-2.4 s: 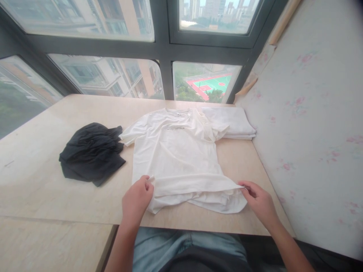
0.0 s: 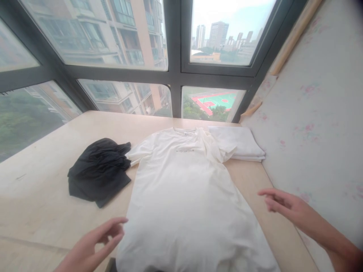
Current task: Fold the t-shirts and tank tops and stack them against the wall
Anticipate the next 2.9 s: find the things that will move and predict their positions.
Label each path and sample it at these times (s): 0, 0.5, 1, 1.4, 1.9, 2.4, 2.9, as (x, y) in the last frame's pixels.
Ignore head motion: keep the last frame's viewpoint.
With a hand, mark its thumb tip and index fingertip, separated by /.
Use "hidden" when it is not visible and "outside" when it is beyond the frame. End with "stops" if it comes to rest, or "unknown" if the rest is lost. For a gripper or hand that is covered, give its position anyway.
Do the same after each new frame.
white t-shirt: (184, 193) (184, 193) (183, 181) (179, 179) (177, 171) (180, 179) (178, 178)
left hand: (122, 233)/(127, 223) (121, 169)/(118, 162) (151, 136)/(147, 131) (150, 134)/(147, 134) (154, 150)/(153, 143) (168, 217)/(165, 199) (163, 218)/(162, 198)
right hand: (264, 202)/(257, 199) (177, 152)/(178, 145) (197, 130)/(196, 129) (195, 129)/(196, 129) (215, 130)/(214, 127) (222, 148)/(219, 146) (233, 134)/(231, 132)

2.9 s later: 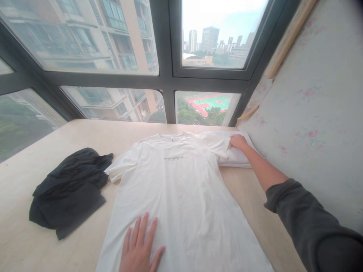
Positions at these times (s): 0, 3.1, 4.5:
white t-shirt: (175, 193) (177, 208) (174, 190)
right hand: (231, 141)/(229, 138) (259, 199)/(255, 196) (209, 142)/(209, 142)

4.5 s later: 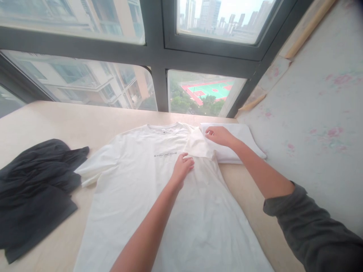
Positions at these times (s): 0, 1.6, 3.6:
white t-shirt: (164, 189) (169, 184) (162, 212)
left hand: (193, 160)/(190, 155) (202, 124)/(201, 122) unknown
right hand: (207, 136)/(207, 135) (220, 156)/(217, 156) (180, 136)/(178, 133)

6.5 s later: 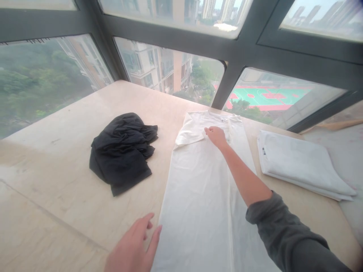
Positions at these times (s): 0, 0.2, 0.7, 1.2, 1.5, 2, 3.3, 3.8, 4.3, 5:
white t-shirt: (204, 189) (204, 186) (203, 184) (205, 184) (205, 183) (205, 182) (210, 188) (218, 191) (228, 196) (229, 192)
right hand: (206, 128)/(206, 134) (198, 122)/(198, 123) (191, 117)/(190, 113) (195, 126)/(199, 121) (204, 130)/(201, 125) (191, 116)/(191, 111) (205, 108)/(203, 108) (218, 124)/(219, 121) (249, 197)/(243, 188) outside

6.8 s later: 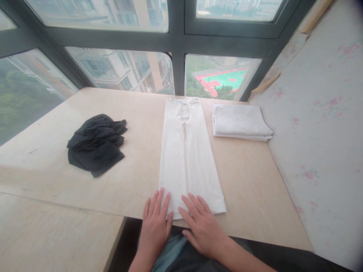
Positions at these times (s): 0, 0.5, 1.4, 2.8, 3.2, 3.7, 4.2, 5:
white t-shirt: (187, 157) (187, 157) (188, 175) (184, 146) (184, 146) (183, 143) (188, 163) (190, 162)
left hand: (170, 211)/(170, 195) (174, 222)/(177, 208) (159, 223)/(159, 218) (175, 184)/(175, 178) (166, 181)/(172, 175) (164, 177)/(171, 173) (158, 203)/(165, 201) (165, 146)/(163, 139)
right hand: (188, 228)/(180, 208) (203, 228)/(196, 208) (236, 212)/(228, 208) (212, 179)/(205, 175) (213, 170)/(208, 170) (213, 167)/(208, 169) (229, 192)/(223, 192) (209, 140)/(206, 133)

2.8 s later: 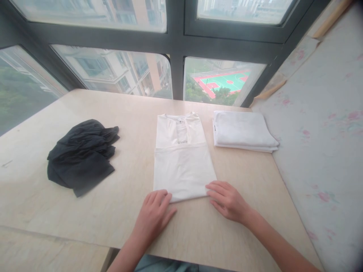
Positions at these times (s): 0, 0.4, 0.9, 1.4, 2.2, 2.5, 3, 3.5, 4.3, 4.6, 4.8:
white t-shirt: (183, 159) (182, 159) (182, 157) (188, 183) (189, 179) (187, 178) (187, 178) (189, 184) (210, 219) (254, 165) (269, 108)
left hand: (172, 205)/(172, 197) (161, 201)/(169, 193) (160, 196)/(168, 191) (151, 235)/(159, 232) (161, 159)/(159, 150) (188, 179)/(188, 164) (175, 189)/(168, 173) (160, 208)/(151, 194) (164, 220)/(169, 206) (211, 152)/(210, 151) (233, 106)/(228, 106)
right hand: (214, 199)/(206, 194) (215, 188)/(209, 188) (215, 185)/(210, 187) (235, 219)/(228, 219) (210, 152)/(207, 144) (197, 172)/(191, 161) (200, 175)/(200, 161) (222, 198)/(223, 181) (251, 203)/(241, 197) (292, 151)/(290, 153) (311, 106)/(317, 110)

